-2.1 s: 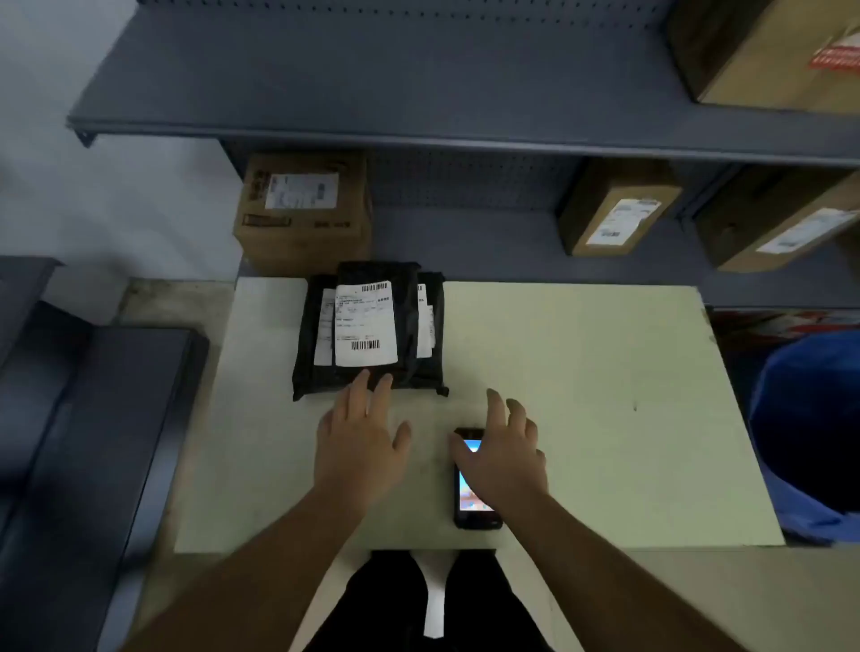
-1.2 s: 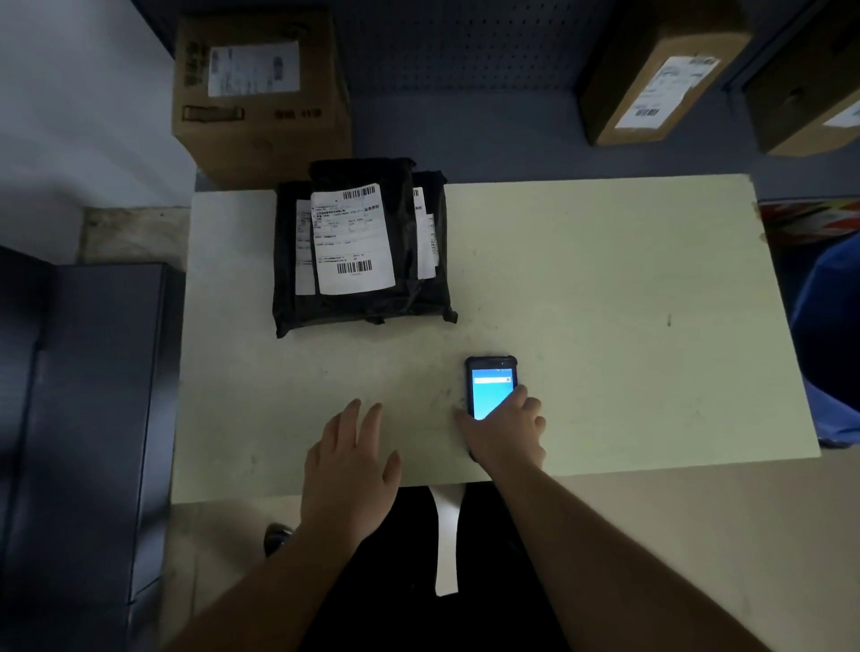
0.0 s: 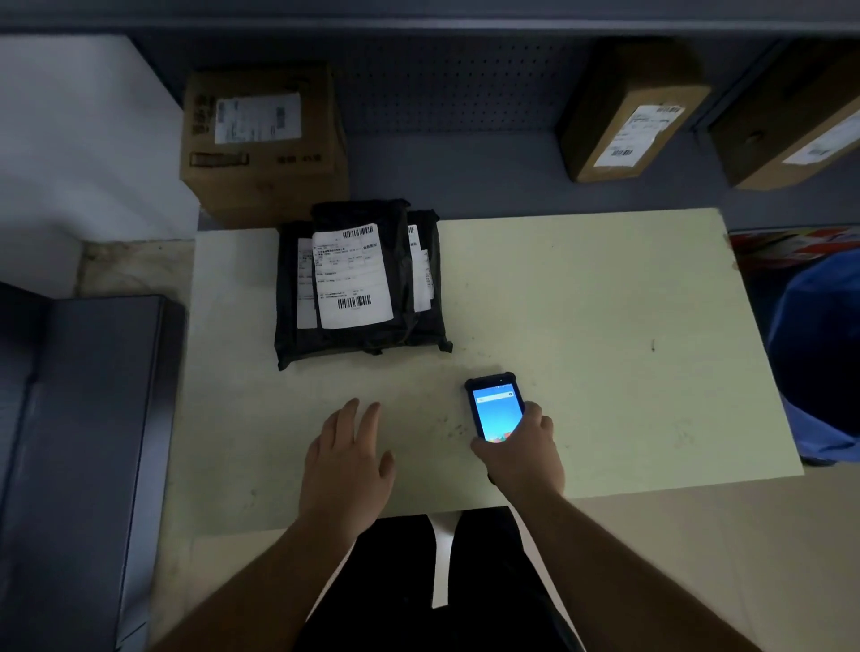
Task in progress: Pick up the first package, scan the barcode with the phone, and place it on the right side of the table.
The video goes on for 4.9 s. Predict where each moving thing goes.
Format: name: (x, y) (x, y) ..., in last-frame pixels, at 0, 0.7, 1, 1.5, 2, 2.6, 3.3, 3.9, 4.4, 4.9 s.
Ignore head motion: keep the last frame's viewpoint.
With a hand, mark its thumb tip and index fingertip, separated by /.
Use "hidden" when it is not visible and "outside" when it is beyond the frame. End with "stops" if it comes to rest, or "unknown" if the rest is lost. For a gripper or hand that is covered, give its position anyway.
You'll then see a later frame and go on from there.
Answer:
black handheld phone: (499, 421) (513, 412) (531, 409) (555, 418) (557, 415) (536, 392) (534, 368) (520, 373) (514, 376) (565, 359)
black package with white label: (360, 274) (360, 274) (360, 274) (366, 270) (371, 265) (375, 273) (408, 266) (414, 265) (414, 272) (457, 278)
left hand: (390, 445)/(372, 398) (343, 337)/(300, 313) (366, 303)/(318, 307) (400, 308)/(329, 312) (404, 310)/(332, 292) (379, 323)/(346, 309) (412, 329)/(387, 308) (421, 329)/(393, 306) (419, 335)/(390, 314) (468, 339)/(441, 321)
right hand: (474, 441)/(518, 408) (494, 436)/(533, 396) (509, 435)/(546, 394) (527, 444)/(577, 407) (530, 442)/(574, 405) (508, 420)/(550, 375) (517, 401)/(540, 368) (496, 400)/(521, 376) (488, 403)/(513, 373) (544, 383)/(560, 362)

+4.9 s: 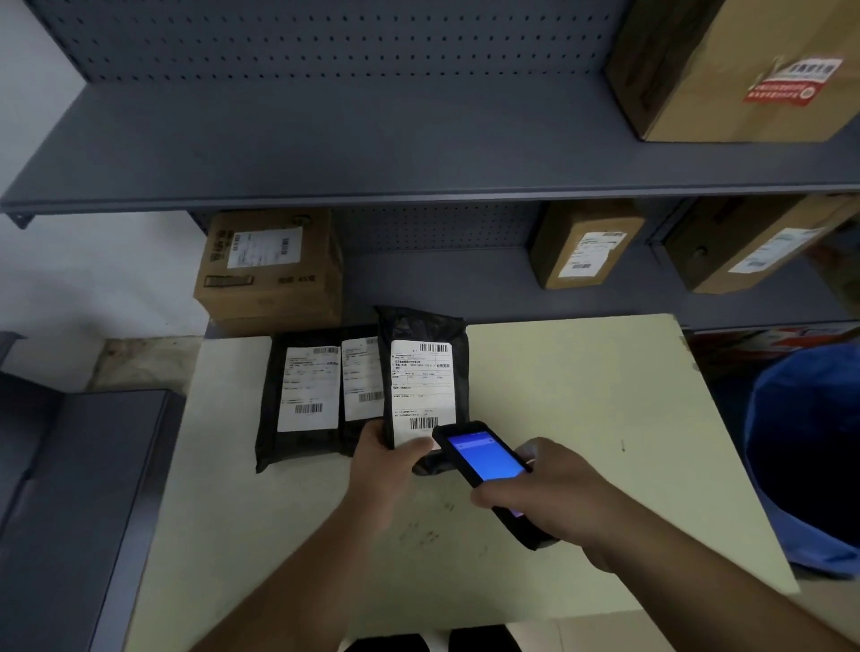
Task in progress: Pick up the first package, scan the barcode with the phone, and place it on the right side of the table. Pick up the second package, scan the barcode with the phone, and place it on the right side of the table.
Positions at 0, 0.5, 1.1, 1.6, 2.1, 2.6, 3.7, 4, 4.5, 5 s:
black handheld phone: (496, 475) (585, 467) (645, 472) (674, 473) (629, 471) (529, 466) (385, 456) (387, 453) (399, 457) (404, 466)
black package with white label: (423, 387) (490, 399) (546, 390) (583, 378) stops
left hand: (431, 446)/(408, 427) (500, 443)/(483, 431) (554, 428)/(548, 422) (584, 415)/(573, 401) (551, 404)/(519, 389) (448, 392)/(421, 375) (315, 423)/(277, 429) (334, 424)/(282, 432) (339, 423)/(286, 425) (312, 440)/(303, 441)
right hand: (478, 497)/(500, 475) (571, 484)/(588, 475) (632, 483)/(644, 476) (661, 485)/(673, 480) (616, 486)/(630, 472) (515, 490)/(534, 461) (360, 477)/(395, 447) (364, 474)/(396, 447) (375, 477)/(408, 449) (378, 490)/(410, 460)

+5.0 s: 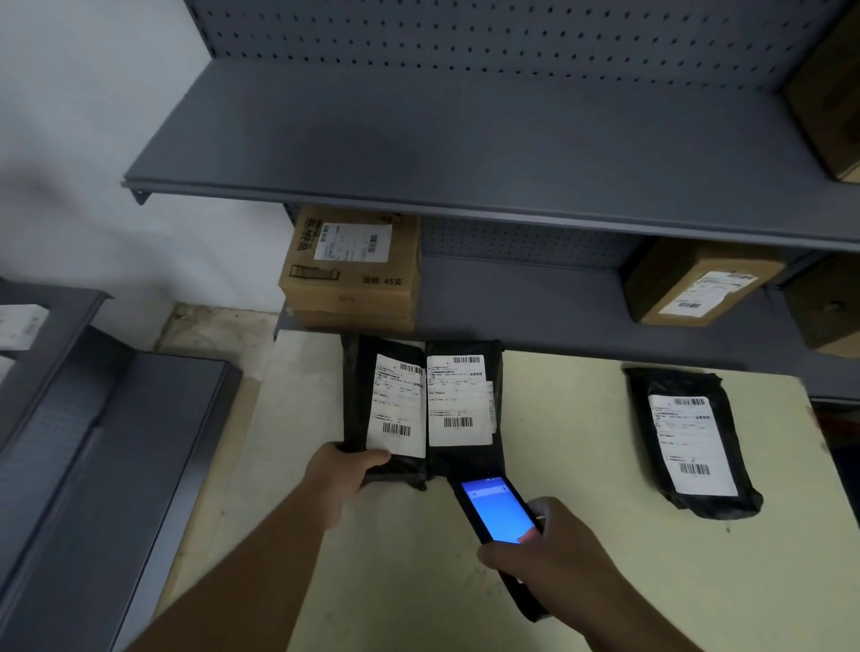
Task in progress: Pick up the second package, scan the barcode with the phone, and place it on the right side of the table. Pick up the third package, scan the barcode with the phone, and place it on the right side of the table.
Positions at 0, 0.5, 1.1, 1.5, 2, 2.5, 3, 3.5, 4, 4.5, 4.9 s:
black handheld phone: (507, 528) (502, 525) (525, 504) (535, 509) (601, 520) (690, 535) (750, 554) (786, 566) (766, 572) (675, 554) (600, 538)
black package with white label: (387, 409) (365, 375) (427, 368) (433, 371) (494, 376) (566, 406) (585, 423) (615, 422) stops
left hand: (387, 461)/(375, 459) (376, 443)/(346, 425) (437, 450)/(404, 419) (444, 453)/(410, 420) (505, 451)/(491, 430) (587, 465)/(561, 456) (592, 480)/(583, 472) (630, 475)/(593, 452) (603, 466)/(567, 436) (558, 452)/(523, 417) (467, 437)/(443, 416)
right hand: (479, 554)/(510, 520) (480, 561)/(506, 526) (498, 537)/(529, 507) (512, 542)/(539, 511) (586, 549)/(606, 523) (676, 562)/(692, 539) (738, 576)/(754, 556) (778, 588)/(788, 571) (754, 591)/(772, 570) (661, 580)/(681, 551) (581, 563)/(608, 537)

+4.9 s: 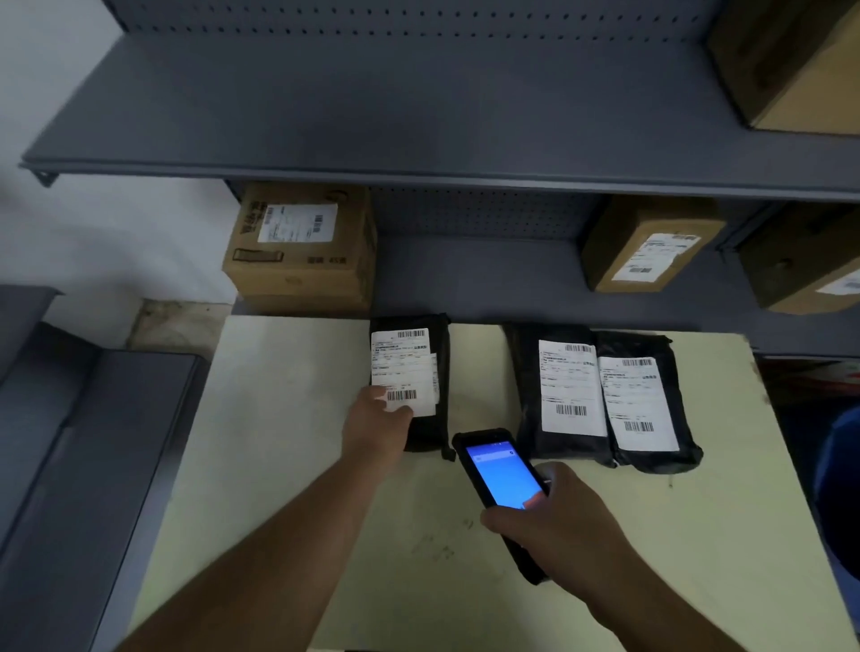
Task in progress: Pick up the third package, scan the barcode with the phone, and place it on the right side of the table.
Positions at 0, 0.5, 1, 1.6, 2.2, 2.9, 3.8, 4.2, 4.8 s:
black handheld phone: (509, 492) (489, 478) (507, 472) (529, 476) (516, 494) (482, 491) (482, 499) (530, 515) (687, 547)
black package with white label: (408, 380) (406, 380) (412, 377) (420, 379) (416, 393) (413, 372) (416, 375) (448, 366) (564, 372)
left hand: (404, 409)/(383, 390) (422, 407)/(377, 416) (441, 411)/(386, 417) (441, 420)/(397, 419) (418, 452)/(408, 439) (410, 453)/(389, 416) (414, 455)/(391, 417) (451, 441)/(431, 409) (567, 433)/(556, 414)
right hand: (488, 517)/(519, 491) (467, 500)/(499, 474) (487, 491)/(515, 468) (511, 496)/(538, 473) (498, 520)/(524, 498) (454, 521)/(489, 495) (453, 531)/(491, 498) (509, 544)/(540, 519) (672, 574)/(695, 555)

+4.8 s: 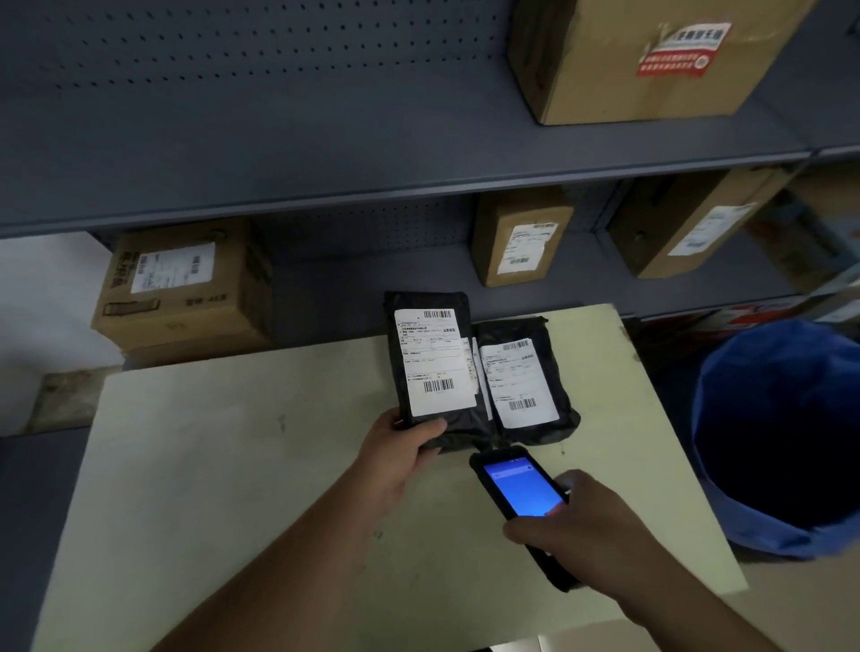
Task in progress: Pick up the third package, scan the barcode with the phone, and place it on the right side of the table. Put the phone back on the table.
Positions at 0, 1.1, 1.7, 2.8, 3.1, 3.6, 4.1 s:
black handheld phone: (531, 505) (582, 508) (455, 509) (369, 567) (369, 575) stops
black package with white label: (437, 367) (489, 364) stops
left hand: (443, 424)/(435, 408) (488, 398)/(450, 382) (383, 431)/(358, 409) (296, 556)/(282, 520) (287, 583)/(273, 545) (281, 608)/(272, 567) (265, 617)/(261, 576)
right hand: (514, 534)/(543, 512) (566, 533)/(592, 513) (437, 541)/(468, 510) (340, 588)/(390, 561) (342, 600)/(391, 567) (346, 600)/(396, 567) (344, 601)/(398, 566)

